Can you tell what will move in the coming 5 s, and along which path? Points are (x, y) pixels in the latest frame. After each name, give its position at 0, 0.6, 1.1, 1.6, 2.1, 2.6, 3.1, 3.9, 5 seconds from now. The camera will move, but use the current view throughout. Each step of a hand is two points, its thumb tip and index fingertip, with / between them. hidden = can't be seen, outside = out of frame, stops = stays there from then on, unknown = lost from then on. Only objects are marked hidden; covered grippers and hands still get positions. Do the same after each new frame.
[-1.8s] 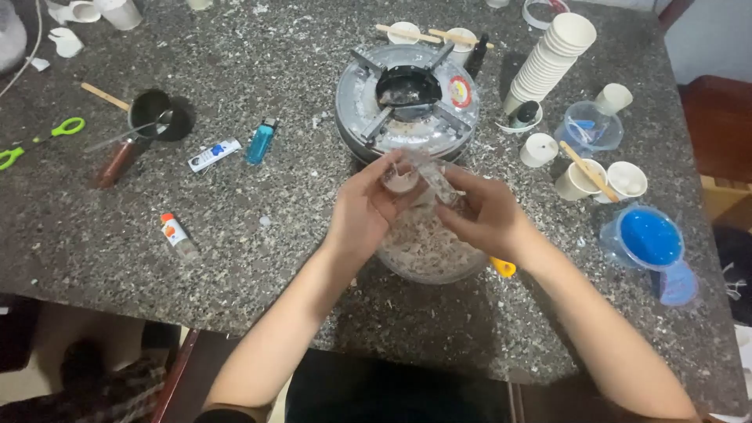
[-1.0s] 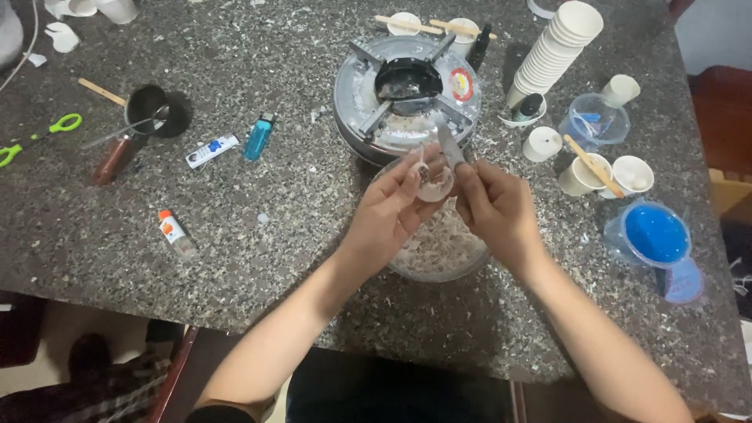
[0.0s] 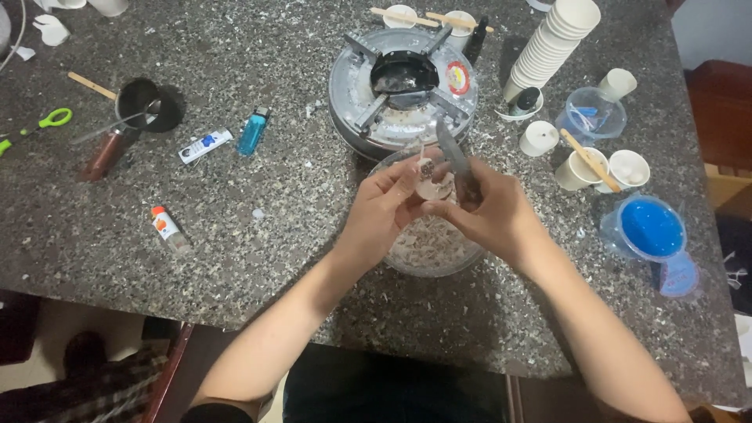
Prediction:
white wax candle piece: (432, 180) (434, 184) (431, 185) (436, 178) (430, 186) (424, 183) (425, 184) (400, 170) (425, 181)
knife with yellow handle: (465, 180) (463, 189) (454, 193) (461, 184) (456, 189) (452, 188) (444, 189) (451, 185) (433, 203)
left hand: (413, 170)/(431, 152) (417, 170)/(436, 162) (412, 170)/(431, 168) (415, 173)/(429, 151) (419, 158)/(445, 150) (407, 171)/(425, 147) (414, 169)/(433, 149) (367, 147)/(405, 140) (409, 167)/(438, 145)
right hand: (420, 208)/(457, 204) (429, 210)/(461, 212) (424, 207)/(454, 212) (422, 199)/(448, 207) (427, 207)/(455, 210) (415, 204)/(446, 210) (422, 204)/(439, 210) (441, 179)/(437, 208) (419, 210)/(423, 160)

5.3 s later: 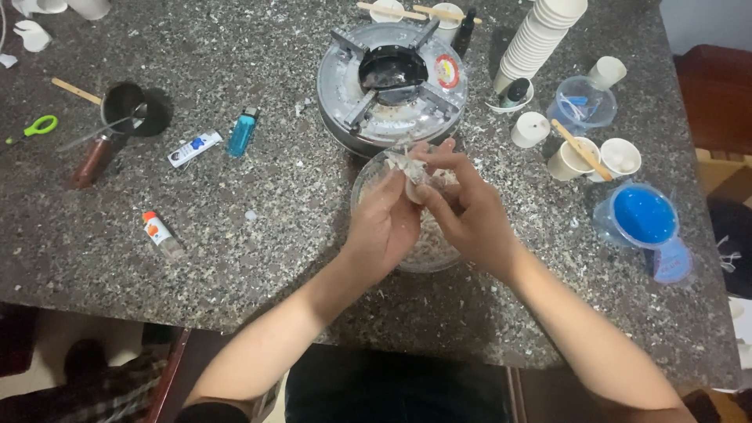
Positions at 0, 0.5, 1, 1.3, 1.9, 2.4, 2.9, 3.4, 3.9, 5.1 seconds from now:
white wax candle piece: (417, 183) (422, 180) (419, 178) (418, 182) (427, 189) (414, 181) (418, 182) (416, 187) (418, 198) (412, 186)
knife with yellow handle: (430, 188) (420, 203) (419, 208) (417, 207) (433, 199) (420, 204) (423, 205) (424, 204) (434, 191) (422, 204)
left hand: (404, 166)/(430, 140) (411, 164)/(440, 141) (403, 168)/(436, 155) (403, 167)/(438, 151) (408, 183)/(436, 162) (386, 166)/(429, 157) (394, 166)/(424, 147) (411, 174)/(434, 179) (408, 182)/(433, 150) (375, 181)/(371, 127)
right hand: (420, 193)/(420, 162) (409, 212)/(409, 149) (406, 217)/(407, 147) (415, 217)/(414, 156) (426, 193)/(410, 189) (405, 216)/(413, 151) (414, 217)/(418, 166) (415, 208)/(419, 179) (434, 191)/(426, 182) (418, 212)/(418, 172)

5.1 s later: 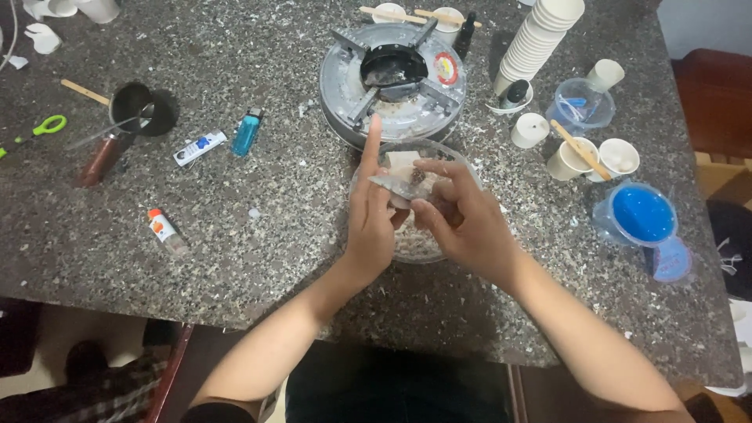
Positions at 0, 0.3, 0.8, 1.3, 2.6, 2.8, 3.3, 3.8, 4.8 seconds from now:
white wax candle piece: (411, 181) (412, 182) (421, 182) (415, 181) (416, 179) (418, 178) (424, 173) stops
knife with yellow handle: (421, 199) (418, 197) (429, 182) (441, 175) (439, 182) (437, 177) (431, 192) (451, 171) (448, 185)
left hand: (375, 176)/(371, 124) (377, 182)/(374, 125) (407, 191)/(386, 134) (415, 193)/(379, 134) (419, 199)/(380, 138) (423, 199)/(388, 136) (416, 195)/(376, 131) (430, 197)/(391, 132) (434, 193)/(386, 134)
right hand: (417, 207)/(417, 168) (414, 205)/(418, 174) (423, 186)/(426, 173) (433, 171)/(434, 180) (437, 180)/(433, 174) (437, 176)/(435, 179) (428, 197)/(422, 156) (438, 173)/(437, 161) (445, 179)/(422, 155)

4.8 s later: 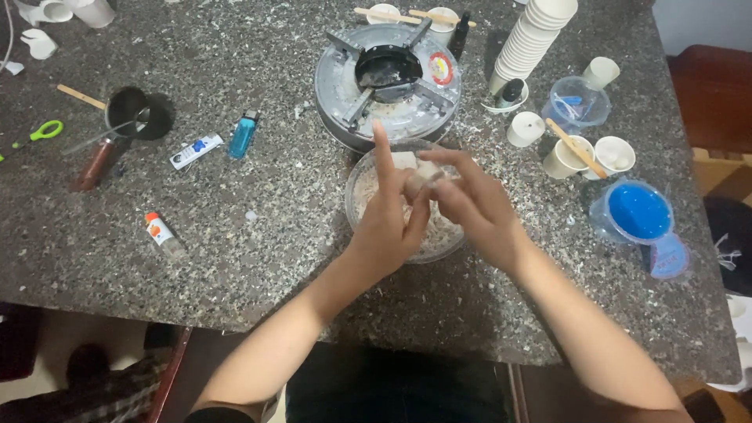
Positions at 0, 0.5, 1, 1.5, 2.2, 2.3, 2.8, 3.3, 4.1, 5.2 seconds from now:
white wax candle piece: (423, 176) (426, 173) (421, 172) (422, 167) (420, 169) (417, 164) (410, 167) (414, 176) (417, 175) (430, 174)
knife with yellow handle: (442, 186) (428, 194) (425, 196) (427, 193) (431, 186) (431, 183) (448, 175) (442, 178) (445, 179) (457, 171)
left hand: (428, 194)/(379, 136) (428, 201)/(361, 144) (428, 195)/(350, 141) (423, 189)/(345, 133) (425, 189)/(385, 144) (425, 191)/(367, 141) (416, 181)/(353, 127) (420, 192)/(368, 136) (422, 194)/(394, 133) (448, 191)/(445, 154)
right hand: (438, 180)/(416, 156) (426, 195)/(430, 159) (420, 199)/(422, 148) (426, 197)/(427, 148) (432, 177)/(427, 150) (435, 173)/(426, 147) (444, 169)/(436, 182) (437, 172)/(431, 200) (441, 174)/(435, 206) (450, 162)/(441, 199)

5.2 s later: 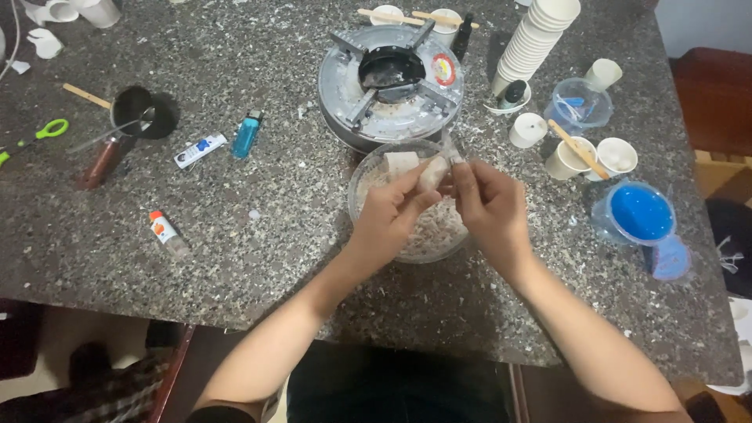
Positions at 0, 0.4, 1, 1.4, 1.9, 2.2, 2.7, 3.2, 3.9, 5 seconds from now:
white wax candle piece: (434, 174) (426, 176) (439, 179) (432, 177) (424, 175) (420, 186) (413, 202) (409, 201) (404, 195) (423, 164)
knife with yellow handle: (461, 170) (451, 180) (463, 175) (458, 176) (437, 192) (430, 210) (418, 234) (415, 229) (410, 228) (473, 186)
left hand: (451, 191)/(448, 153) (434, 196)/(429, 159) (444, 200)/(446, 164) (438, 200)/(444, 169) (402, 170)/(413, 137) (402, 163)/(426, 141) (404, 174)/(429, 151) (395, 154)/(427, 159) (402, 154)/(427, 152) (417, 169)/(423, 139)
right hand: (453, 162)/(444, 198) (445, 172)/(442, 210) (460, 168)/(452, 215) (457, 167)/(454, 212) (429, 198)/(426, 161) (427, 215)/(417, 169) (404, 241)/(397, 167) (410, 236)/(407, 181) (404, 245)/(404, 168) (463, 167)/(449, 167)

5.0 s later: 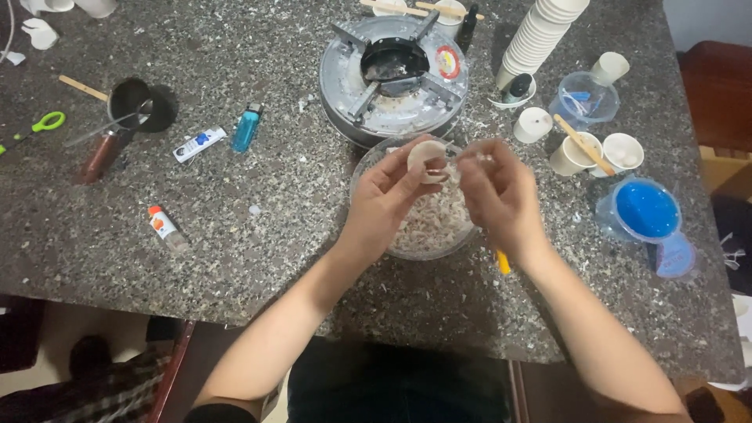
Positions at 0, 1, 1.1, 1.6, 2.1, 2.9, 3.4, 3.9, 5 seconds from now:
white wax candle piece: (428, 160) (407, 146) (411, 150) (433, 168) (439, 177) (425, 157) (438, 176) stops
knife with yellow handle: (479, 182) (525, 135) (521, 120) (465, 164) (461, 173) (514, 152) (468, 165) (462, 171) (469, 168)
left hand: (422, 165)/(429, 134) (414, 168)/(405, 133) (417, 171)/(408, 131) (441, 190)/(427, 139) (447, 197)/(436, 147) (439, 185)/(425, 141) (454, 208)/(439, 147) (440, 208)/(431, 158) (451, 206)/(437, 148)
right hand: (470, 163)/(455, 162) (523, 126)/(518, 115) (522, 137)/(492, 138) (474, 163)/(462, 211) (461, 171)/(461, 222) (522, 154)/(483, 194) (471, 161)/(457, 204) (462, 173)/(455, 220) (471, 169)/(458, 219)

